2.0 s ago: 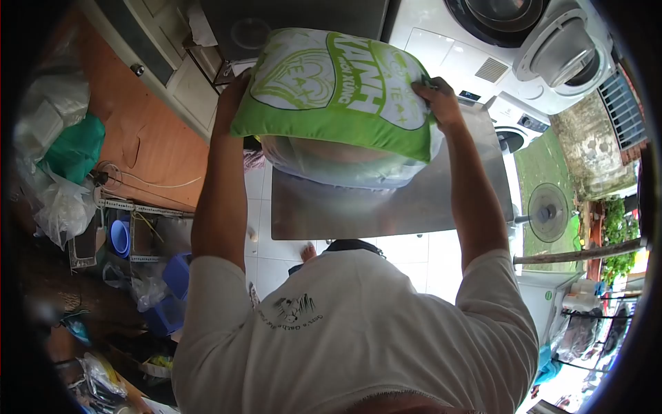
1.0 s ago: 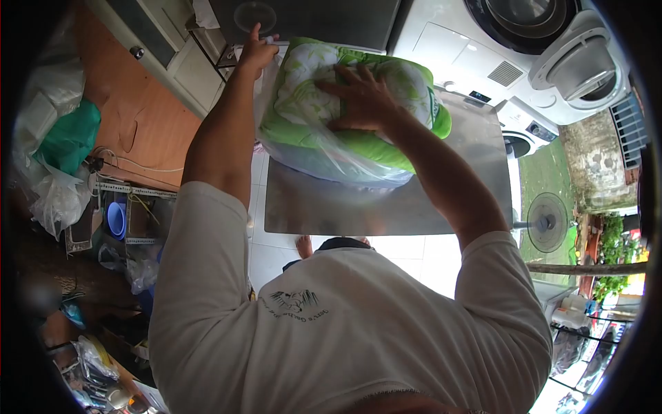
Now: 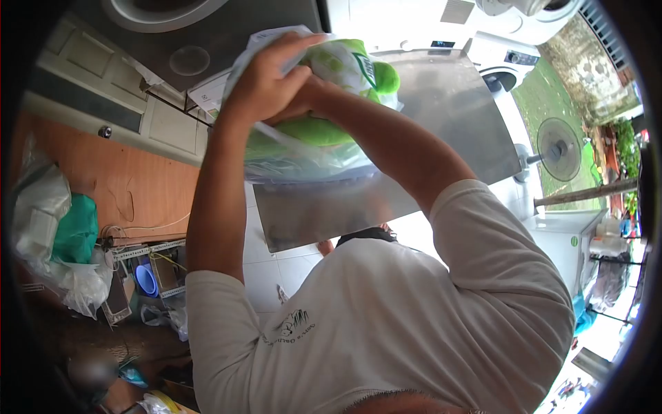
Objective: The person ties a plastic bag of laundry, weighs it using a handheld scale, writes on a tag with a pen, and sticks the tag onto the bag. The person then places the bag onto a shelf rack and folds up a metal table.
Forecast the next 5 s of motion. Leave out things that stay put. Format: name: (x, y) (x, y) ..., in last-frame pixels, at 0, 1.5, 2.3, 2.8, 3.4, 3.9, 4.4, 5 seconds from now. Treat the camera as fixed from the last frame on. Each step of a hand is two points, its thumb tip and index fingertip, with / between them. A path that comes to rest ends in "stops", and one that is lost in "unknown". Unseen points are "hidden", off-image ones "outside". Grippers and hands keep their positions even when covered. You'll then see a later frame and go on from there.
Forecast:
green and white pillow: (329, 91) (330, 106) (310, 111) (303, 114) (280, 141) (332, 170) (355, 204) (406, 178)
clear plastic bag of laundry: (310, 129) (314, 121) (307, 121) (299, 124) (292, 134) (339, 140) (365, 172) (390, 160)
left hand: (310, 63)/(322, 35) (337, 132)/(356, 91) (333, 125)/(344, 84) (330, 115)/(327, 81) (270, 51)/(278, 40) (389, 85)/(383, 52) (358, 128)/(339, 114) (436, 93)/(432, 81)
right hand: (261, 112)/(255, 77) (396, 91)/(405, 79) (398, 111)/(396, 92) (278, 10)/(278, 8) (256, 70)/(247, 45) (305, 13)/(300, 7) (356, 190)/(382, 172) (430, 142)/(430, 140)

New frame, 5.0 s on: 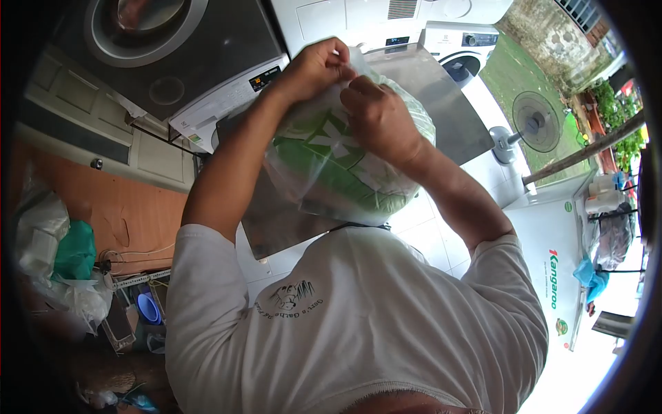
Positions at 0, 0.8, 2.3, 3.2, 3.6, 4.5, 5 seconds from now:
green and white pillow: (341, 150) (339, 151) (338, 158) (370, 154) (364, 178) (326, 162) (329, 166)
clear plastic bag of laundry: (346, 150) (341, 151) (341, 157) (368, 167) (351, 188) (326, 160) (330, 163)
left hand: (356, 72)/(351, 63) (338, 113)/(341, 97) (278, 198)/(267, 189) (290, 174)/(278, 167) (338, 83)/(328, 76) (325, 117)/(321, 111) (329, 122)/(334, 115)
right hand: (352, 112)/(351, 110) (360, 109)/(356, 96) (391, 131)/(391, 131) (366, 131)/(372, 138) (334, 111)/(337, 110) (336, 109)/(338, 115) (339, 110)/(342, 112)

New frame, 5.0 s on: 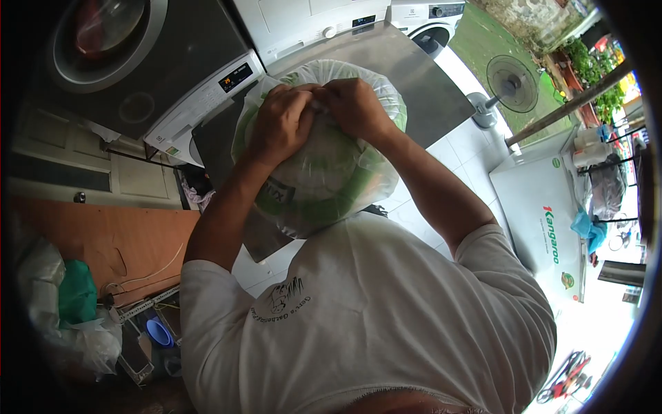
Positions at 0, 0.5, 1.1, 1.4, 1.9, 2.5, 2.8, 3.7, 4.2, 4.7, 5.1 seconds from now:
green and white pillow: (319, 153) (321, 155) (322, 151) (324, 147) (321, 142) (327, 126) (314, 109) (325, 106) (314, 110) (329, 120) (318, 123)
clear plastic bag of laundry: (319, 150) (321, 150) (321, 148) (326, 144) (322, 139) (318, 139) (314, 126) (328, 126) (318, 133) (321, 145) (324, 141)
orange handheld scale: hidden hidden hidden hidden hidden (448, 379) (448, 379) (448, 378) (463, 378) (487, 286) (467, 188)
left hand: (312, 108)/(316, 100) (310, 99)/(317, 90) (315, 104)/(313, 97) (318, 106)/(320, 100) (313, 94)/(324, 90) (302, 60)/(304, 57) (284, 51)/(288, 50) (309, 81)/(308, 77) (295, 56)/(302, 66) (303, 89)/(290, 47) (305, 87)/(298, 48)
right hand: (320, 95)/(323, 96) (325, 109)/(324, 103) (334, 103)/(341, 102) (354, 122)/(368, 129) (329, 111)/(332, 113) (418, 275)/(418, 278) (437, 330)/(437, 333) (446, 387)/(443, 382) (463, 387)/(458, 384) (507, 291)/(503, 287) (514, 183)/(502, 176)

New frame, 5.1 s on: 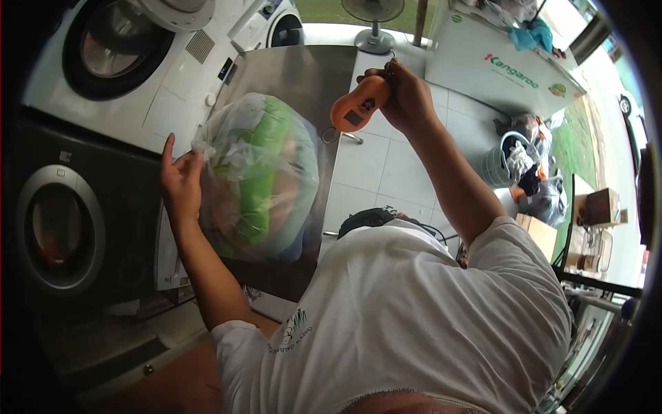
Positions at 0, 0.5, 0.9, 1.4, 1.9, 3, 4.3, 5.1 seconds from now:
green and white pillow: (259, 166) (259, 166) (259, 166) (259, 166) (259, 166) (259, 166) (259, 166) (245, 170)
clear plastic bag of laundry: (259, 176) (245, 170) (245, 170) (245, 170) (248, 179) (243, 185) (240, 183) (233, 181)
orange handheld scale: (359, 103) (228, 135) (266, 114) (247, 114) (176, 66) (160, 107) (149, 107) (107, 105)
left hand: (199, 155)/(176, 137) (210, 171)/(196, 162) (244, 132)/(231, 130) (211, 155)/(188, 144) (199, 159)/(179, 155) (194, 156)/(190, 150) (188, 154)/(188, 151) (169, 182)/(151, 181)
right hand: (395, 61)/(380, 67) (261, 71)/(244, 83) (293, 128)/(270, 119) (274, 123)/(246, 118) (183, 90)/(173, 81) (165, 129)/(160, 125) (153, 132)/(148, 126) (120, 135)/(109, 122)

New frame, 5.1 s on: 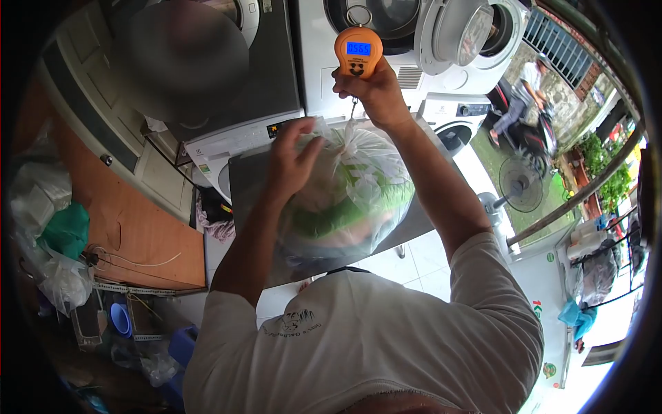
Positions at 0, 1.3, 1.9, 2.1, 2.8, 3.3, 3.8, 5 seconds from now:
green and white pillow: (346, 191) (373, 178) (374, 176) (367, 180) stops
clear plastic bag of laundry: (344, 195) (377, 183) (366, 190) (368, 186) (354, 191) (387, 163) stops
orange handheld scale: (358, 53) (394, 71) (444, 103) (449, 122) (443, 123) (455, 222) hidden hidden
left hand: (317, 140)/(310, 123) (209, 219)/(202, 215) (393, 126)/(401, 113) (409, 144)/(413, 137) (398, 132)/(399, 130) (442, 224)/(455, 224) (465, 399)/(472, 403) (428, 299)/(431, 295)
right hand: (341, 80)/(345, 61) (391, 95)/(402, 72) (439, 116)/(454, 106) (446, 128)/(455, 122) (431, 122)/(434, 115) (465, 245)/(454, 230) (457, 400)/(457, 399) outside

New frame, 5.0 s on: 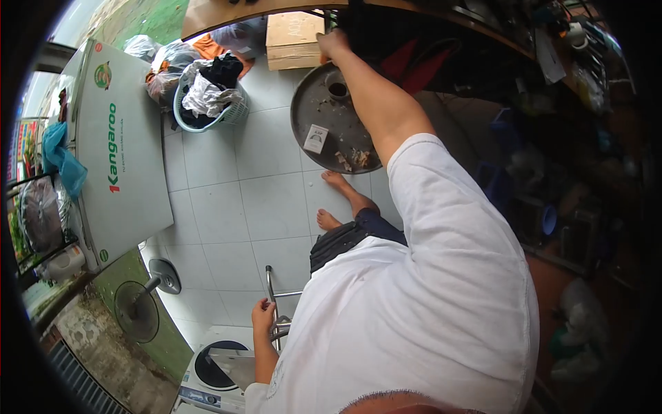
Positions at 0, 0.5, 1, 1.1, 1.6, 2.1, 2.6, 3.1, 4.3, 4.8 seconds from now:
blue ballpoint pen: hidden hidden hidden (553, 55) (553, 55) (553, 55) (571, 55) (573, 74) (573, 76) (580, 81)
left hand: (274, 303)/(266, 298) (302, 263)/(294, 256) (422, 203)/(410, 194) (452, 186)/(442, 177) (447, 160)/(441, 155) (484, 110)/(477, 105) (509, 172)/(499, 172) (517, 142)/(507, 139) (514, 144)/(503, 142) (515, 138)/(505, 135)
right hand: (315, 36)/(322, 42) (444, 255)/(448, 257) (502, 209)/(502, 208) (518, 192)/(516, 192) (547, 143)/(545, 141) (569, 58)/(568, 57) (576, 57)/(573, 53) (570, 68)/(569, 67) (570, 69)/(570, 69) (578, 73)/(577, 71)

